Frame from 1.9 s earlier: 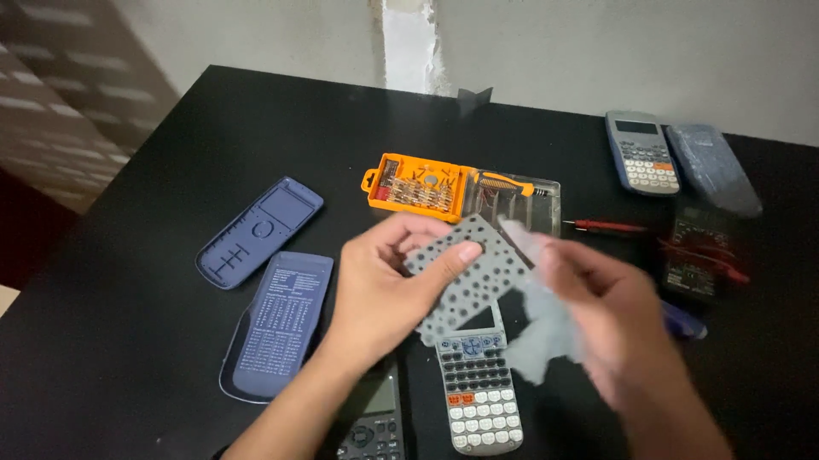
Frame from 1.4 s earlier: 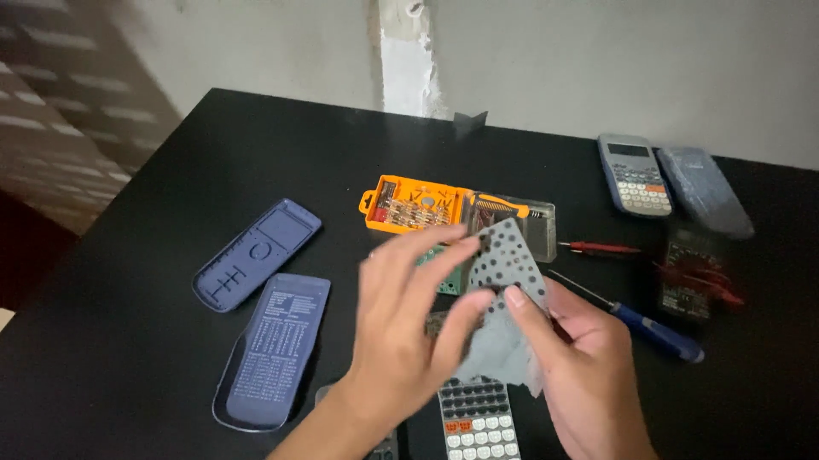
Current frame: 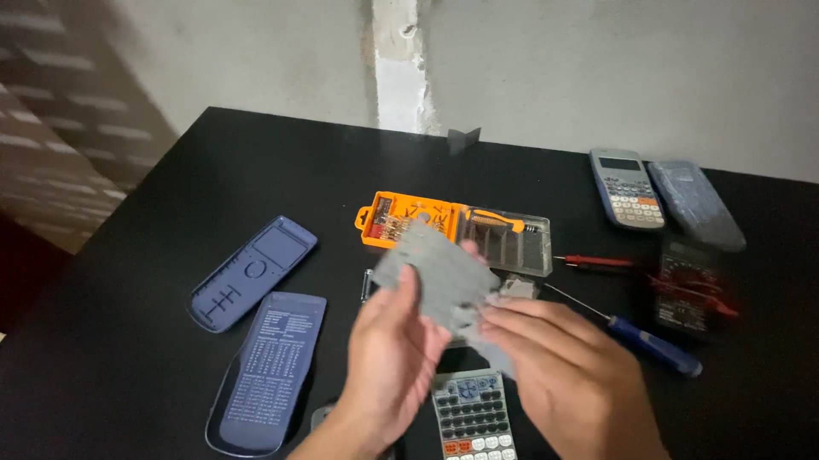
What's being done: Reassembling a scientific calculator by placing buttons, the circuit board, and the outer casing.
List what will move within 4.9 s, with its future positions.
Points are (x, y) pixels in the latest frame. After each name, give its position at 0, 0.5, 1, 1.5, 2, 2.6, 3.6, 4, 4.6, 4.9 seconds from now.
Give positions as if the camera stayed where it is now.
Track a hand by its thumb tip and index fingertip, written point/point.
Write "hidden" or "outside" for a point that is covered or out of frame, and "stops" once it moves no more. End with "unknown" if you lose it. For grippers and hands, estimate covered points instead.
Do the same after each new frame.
grey rubber keypad membrane: (433, 275) (441, 271) (388, 250) (509, 326) (541, 383) (476, 410) (477, 427) (479, 430) (476, 434) (471, 432)
grey cleaning cloth: (493, 330) (487, 288) (622, 381) (694, 419) stops
left hand: (405, 266)/(446, 239) (428, 278)/(469, 271) (360, 240)/(397, 204) (524, 355)/(510, 283) (509, 388)/(535, 331) (470, 426)/(486, 349) (465, 442)/(488, 369) (462, 444)/(489, 371) (453, 448)/(482, 386) (453, 439)/(474, 377)
right hand: (511, 338)/(483, 328) (464, 359)/(450, 346) (654, 391)/(612, 353) (496, 416)/(518, 325) (516, 394)/(528, 338) (505, 441)/(504, 385) outside/(505, 402) outside/(505, 407) outside/(501, 404) outside/(501, 386)

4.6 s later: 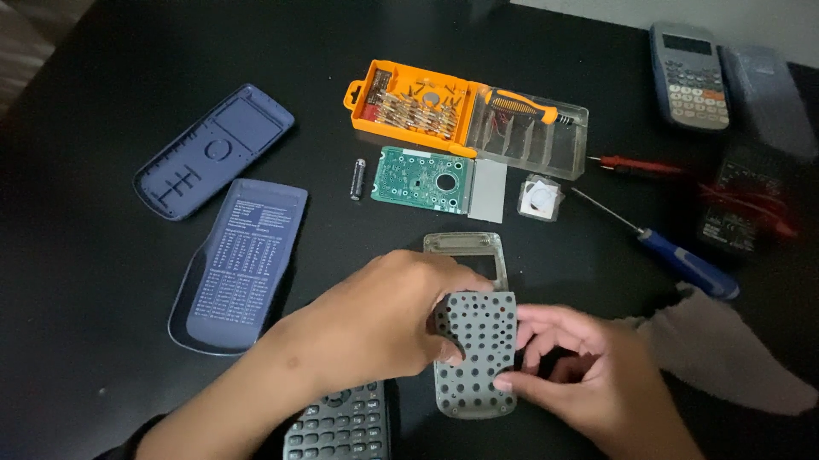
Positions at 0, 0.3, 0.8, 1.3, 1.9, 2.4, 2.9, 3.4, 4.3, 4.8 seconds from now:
left hand: (452, 363)/(489, 300) (452, 353)/(481, 290) (451, 352)/(482, 295) (446, 349)/(488, 287) (444, 342)/(487, 286) (426, 353)/(482, 281) (448, 354)/(485, 281) (452, 345)/(482, 277) (456, 323)/(467, 280) (451, 314)/(461, 287)
right hand: (498, 389)/(505, 318) (497, 384)/(507, 300) (498, 370)/(505, 299) (500, 351)/(504, 301) (501, 352)/(503, 302) (502, 350)/(501, 307) (502, 350)/(498, 314) (506, 341)/(498, 313) (497, 333)/(483, 303) (495, 335)/(482, 305)

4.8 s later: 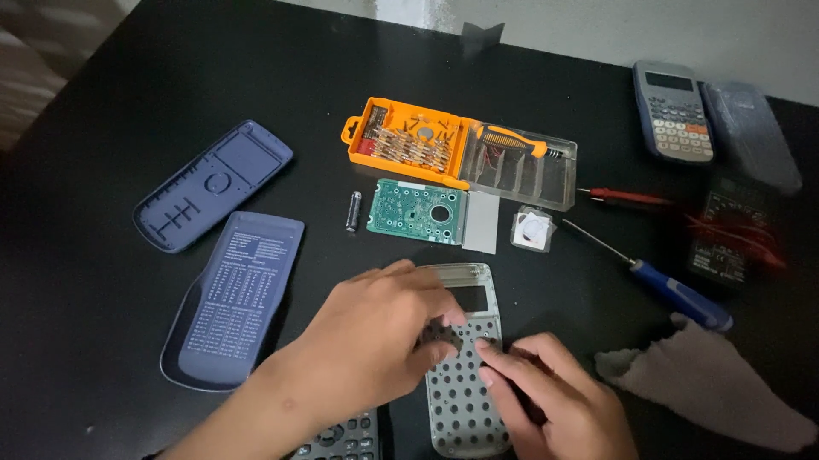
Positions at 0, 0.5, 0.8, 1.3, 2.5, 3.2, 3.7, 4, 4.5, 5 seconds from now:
green circuit board with LCD: (433, 215) (433, 215) (433, 215) (433, 215) (433, 215) (451, 215) (466, 193) (473, 309) (518, 412) (532, 385)
left hand: (445, 353)/(455, 324) (447, 354)/(453, 326) (448, 353)/(459, 334) (441, 349)/(452, 325) (449, 307)/(450, 282) (443, 245)/(448, 212) (444, 192)/(441, 191) (466, 260)/(481, 286) (467, 387)/(503, 343) outside/(586, 421)
right hand: (490, 373)/(477, 341) (485, 372)/(471, 331) (484, 372)/(470, 329) (479, 382)/(463, 331) (485, 375)/(480, 327) (493, 357)/(481, 327) (497, 355)/(486, 325) (512, 353)/(498, 315) (593, 368)/(550, 335) (549, 389)/(534, 355)

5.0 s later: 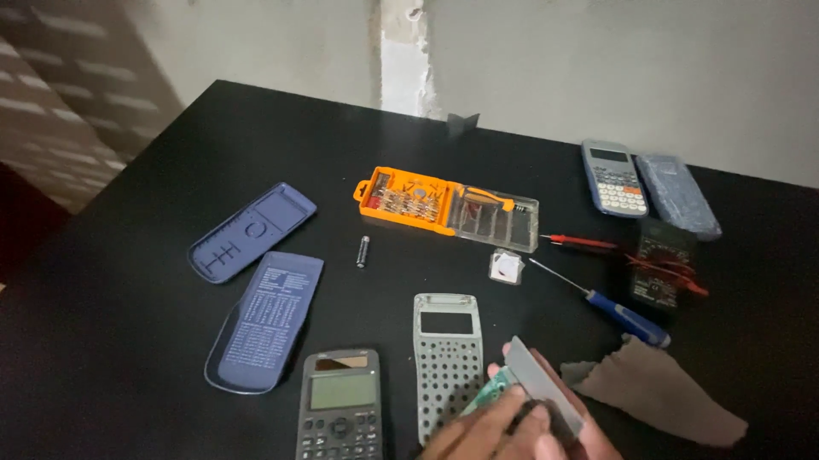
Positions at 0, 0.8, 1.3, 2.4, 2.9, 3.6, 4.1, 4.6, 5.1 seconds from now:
green circuit board with LCD: (512, 390) (488, 347) (469, 356) (459, 365) (460, 370) stops
left hand: (549, 434)/(546, 399) (464, 354)/(466, 276) (439, 376)/(454, 297) (425, 394)/(434, 328) (427, 397)/(440, 323) (432, 409)/(442, 323) stops
right hand: (532, 407)/(520, 381) (501, 324)/(504, 269) (475, 334)/(480, 279) (461, 347)/(470, 285) (462, 353)/(469, 292) (459, 356)/(465, 291) (465, 366)/(466, 299) stops

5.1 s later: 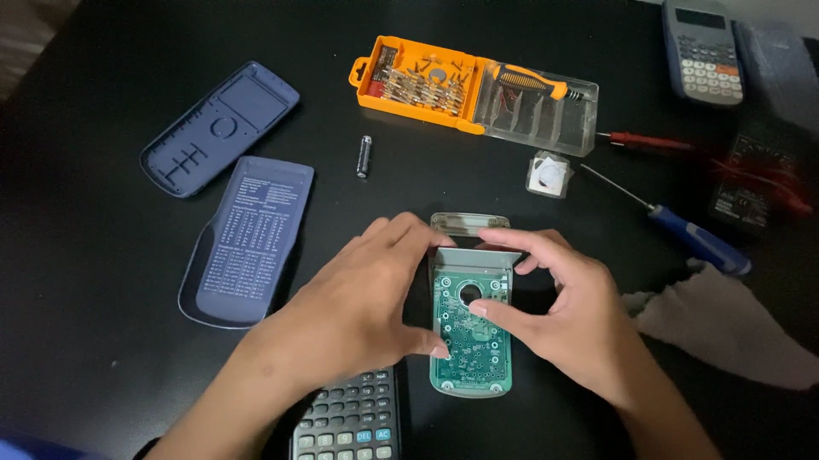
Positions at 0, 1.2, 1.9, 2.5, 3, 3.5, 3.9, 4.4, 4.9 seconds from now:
left hand: (436, 359)/(452, 253) (446, 346)/(457, 229) (451, 350)/(467, 277) (456, 364)/(464, 280) (457, 366)/(463, 264) (453, 368)/(458, 274) (455, 350)/(454, 304) (457, 369)/(454, 305) (458, 368)/(473, 327)
right hand: (479, 311)/(482, 231) (476, 309)/(481, 232) (492, 292)/(484, 259) (493, 290)/(485, 255) (493, 296)/(486, 253) (493, 298)/(489, 260) (495, 297)/(490, 261) (492, 312)/(489, 260) (501, 308)/(492, 267)

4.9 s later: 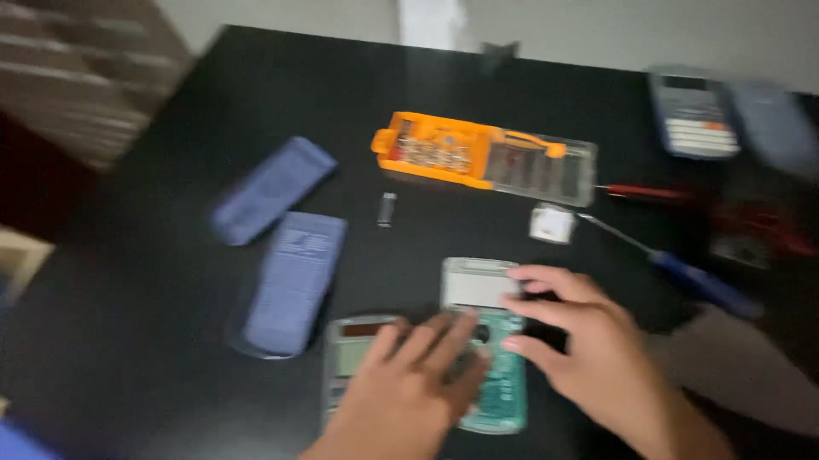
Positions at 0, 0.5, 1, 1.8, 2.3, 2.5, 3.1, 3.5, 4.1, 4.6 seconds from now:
blue calculator back casing: (273, 190) (273, 190) (273, 190) (244, 156) (557, 335) (575, 334) (576, 343) (592, 343) stops
dark grey scientific calculator: (352, 364) (352, 364) (352, 364) (352, 364) (352, 364) (352, 364) (348, 346) (313, 294) (283, 295) (283, 295)
AAA battery: (386, 210) (386, 210) (386, 210) (386, 210) (386, 210) (386, 210) (386, 210) (386, 210) (389, 201) (485, 239)
blue slide cover with printed table: (289, 285) (289, 285) (289, 285) (289, 285) (289, 285) (289, 285) (289, 285) (255, 261) (244, 253) (244, 253)
left hand: (469, 397)/(482, 358) (324, 332)/(293, 274) (266, 254)/(216, 207) (234, 212)/(237, 184) (522, 432)/(527, 365) outside/(508, 379) (390, 375)/(386, 354) (353, 375)/(356, 322) (390, 219)/(386, 195) (466, 246)/(488, 234)
right hand: (509, 342)/(500, 303) (510, 343)/(500, 305) (516, 320)/(507, 292) (540, 300)/(523, 281) (588, 294)/(574, 219) (583, 286)/(575, 214) (595, 276)/(578, 256) (603, 287)/(606, 260) (617, 286)/(624, 274) (609, 272)/(606, 252)

